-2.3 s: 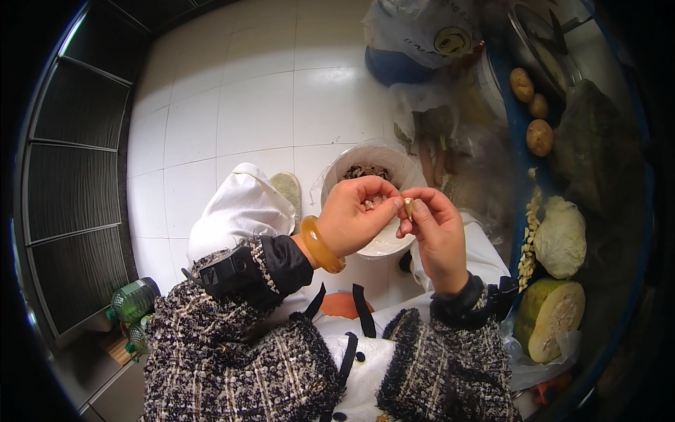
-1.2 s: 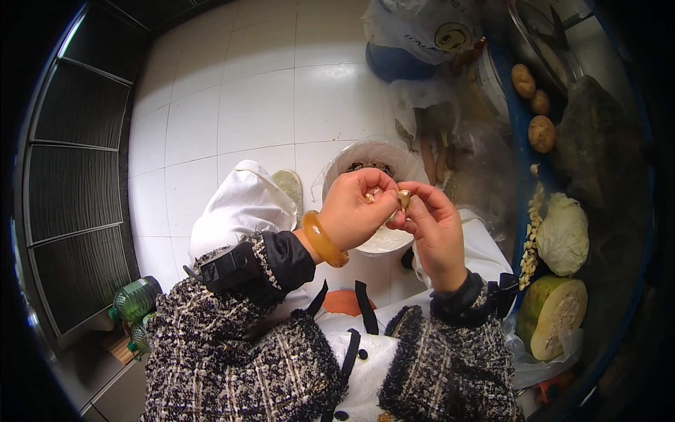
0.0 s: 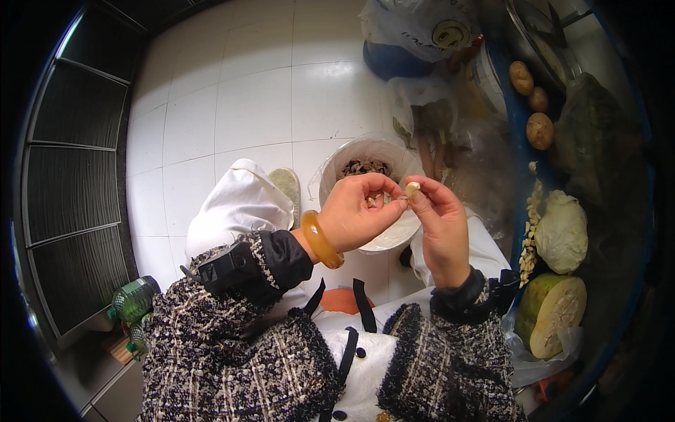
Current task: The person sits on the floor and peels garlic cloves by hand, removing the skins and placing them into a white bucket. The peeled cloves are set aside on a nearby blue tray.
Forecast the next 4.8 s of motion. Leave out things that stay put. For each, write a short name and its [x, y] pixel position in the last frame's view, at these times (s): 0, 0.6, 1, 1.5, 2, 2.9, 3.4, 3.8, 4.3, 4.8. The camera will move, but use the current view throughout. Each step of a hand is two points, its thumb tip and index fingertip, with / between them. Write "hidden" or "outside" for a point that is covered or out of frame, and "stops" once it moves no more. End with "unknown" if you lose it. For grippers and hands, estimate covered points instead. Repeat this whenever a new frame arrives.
garlic clove: [411, 190] [415, 191] [408, 195] [403, 200] [402, 201] [407, 197] [403, 201] [402, 200] [404, 198] [418, 192]
right hand: [413, 193]/[409, 178] [417, 193]/[406, 180] [411, 198]/[406, 185] [406, 203]/[402, 189] [406, 204]/[401, 191] [410, 199]/[402, 187] [405, 203]/[397, 189] [406, 203]/[402, 189] [410, 199]/[402, 187] [422, 194]/[411, 180]

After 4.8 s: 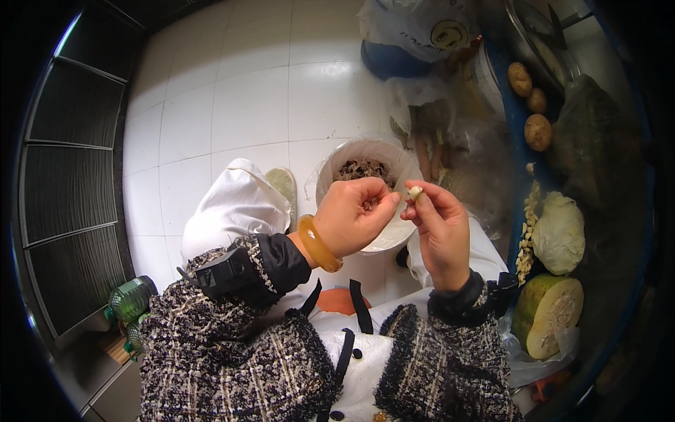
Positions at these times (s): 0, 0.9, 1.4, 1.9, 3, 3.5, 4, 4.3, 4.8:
garlic clove: [416, 193] [402, 209] [398, 210] [399, 213] [399, 207] [406, 200] [400, 195] [411, 195] [412, 199]
right hand: [419, 195]/[409, 181] [408, 211]/[401, 199] [404, 211]/[399, 201] [405, 214]/[398, 204] [405, 208]/[399, 197] [414, 199]/[403, 191] [401, 203]/[398, 186] [408, 200]/[401, 187] [412, 205]/[407, 186]

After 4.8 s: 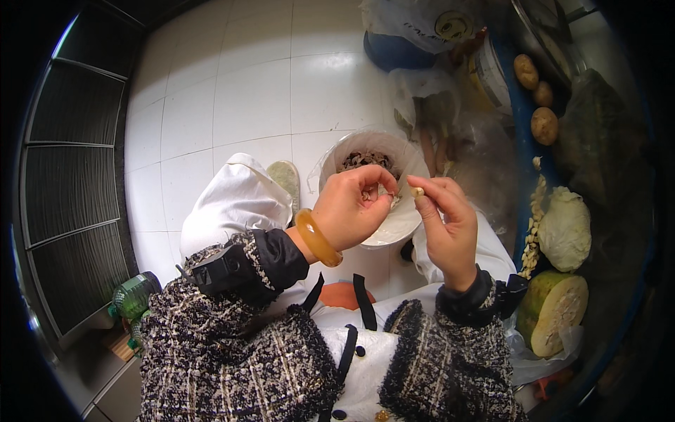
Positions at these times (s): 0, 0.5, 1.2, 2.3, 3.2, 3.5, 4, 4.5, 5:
garlic clove: [418, 193] [405, 198] [404, 195] [412, 192] [406, 192] [408, 194] [410, 194] [427, 188] hidden
left hand: [393, 196]/[391, 191] [398, 199]/[396, 199] [393, 194]/[393, 198] [399, 195]/[399, 193] [395, 202]/[397, 194] [399, 202]/[400, 194] [399, 204]/[400, 201] [390, 177]/[399, 199] [377, 156]/[410, 177]
right hand: [417, 199]/[412, 179] [410, 205]/[407, 184] [406, 200]/[404, 183] [416, 195]/[404, 180] [413, 196]/[409, 183] [409, 199]/[408, 184] [414, 198]/[413, 181] [435, 186]/[426, 178] [412, 200]/[414, 189]

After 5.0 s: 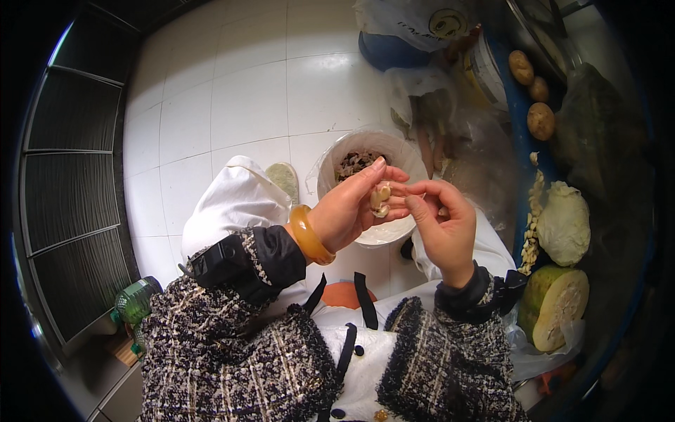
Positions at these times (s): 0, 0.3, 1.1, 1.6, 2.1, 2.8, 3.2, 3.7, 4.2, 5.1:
garlic clove: [384, 193] [387, 196] [408, 200] [400, 203] [393, 202] [416, 184] [415, 187] [402, 197] [396, 199] [412, 187]
left hand: [374, 157]/[407, 176] [375, 162]/[406, 174] [397, 196]/[400, 201] [395, 200]/[394, 202] [393, 196]/[390, 204] [385, 189]/[384, 193] [383, 190]/[378, 195] [393, 198]/[394, 195] [389, 201]/[390, 202] [388, 203]/[389, 202]
right hand: [410, 199]/[412, 188] [400, 204]/[398, 189] [402, 207]/[403, 188] [403, 209]/[404, 191] [400, 208]/[398, 192] [418, 185]/[406, 174] [417, 188]/[407, 174] [405, 201]/[400, 184] [400, 205]/[396, 189] [411, 191]/[403, 180]

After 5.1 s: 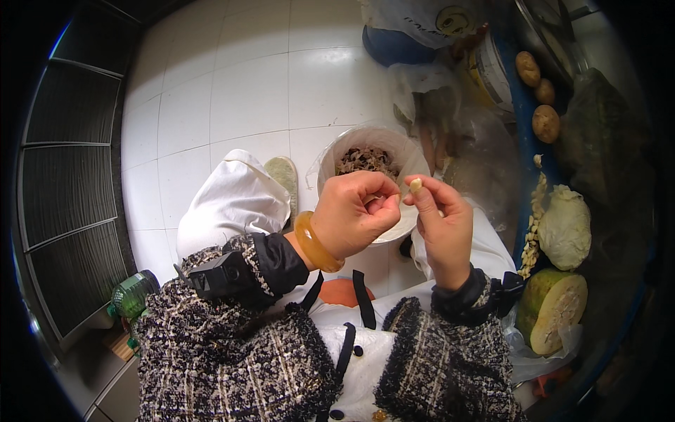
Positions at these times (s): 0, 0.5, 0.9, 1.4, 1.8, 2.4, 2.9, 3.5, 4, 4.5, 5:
garlic clove: [416, 186] [414, 188] [404, 194] [411, 195] [421, 187] [412, 195] [407, 194] [404, 194] [412, 193] [436, 198] hidden
left hand: [391, 201]/[391, 200] [391, 194]/[386, 198] [392, 197]/[390, 198] [391, 197]/[385, 201] [390, 191]/[392, 195] [398, 208]/[397, 208] [396, 203]/[395, 199] [390, 201]/[392, 198] [394, 198]/[393, 198] [398, 197]/[393, 197] [384, 157]/[406, 172]
right hand: [415, 190]/[406, 178] [417, 194]/[411, 178] [414, 204]/[406, 182] [412, 200]/[407, 181] [424, 190]/[411, 176] [422, 191]/[410, 183] [415, 195]/[407, 188] [410, 195]/[402, 190] [422, 187]/[408, 190] [441, 185]/[430, 203] [426, 191]/[416, 187]

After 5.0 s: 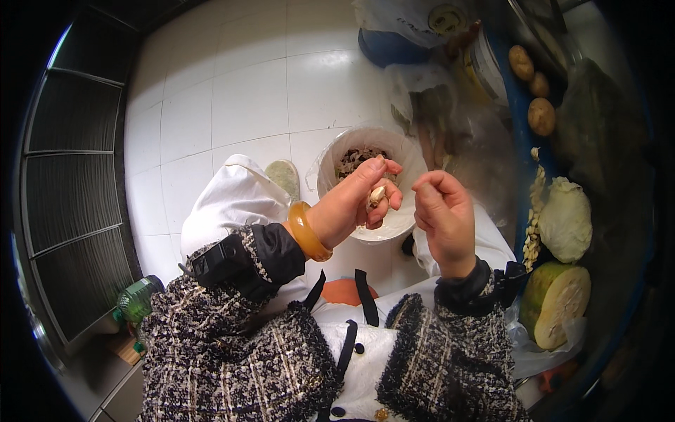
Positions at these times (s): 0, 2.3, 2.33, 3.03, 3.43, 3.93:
garlic clove: [378, 195] [402, 196] [402, 196] [397, 198] [399, 200] [396, 205]
left hand: [378, 155]/[402, 169] [392, 197]/[392, 199] [392, 198]/[391, 200] [385, 198]/[385, 200] [390, 201]/[383, 209] [385, 209]/[380, 208]
right hand: [421, 187]/[411, 183] [403, 200]/[406, 192] [402, 201]/[405, 193] [397, 203]/[397, 201] [397, 205]/[400, 198] [396, 207]/[395, 203]

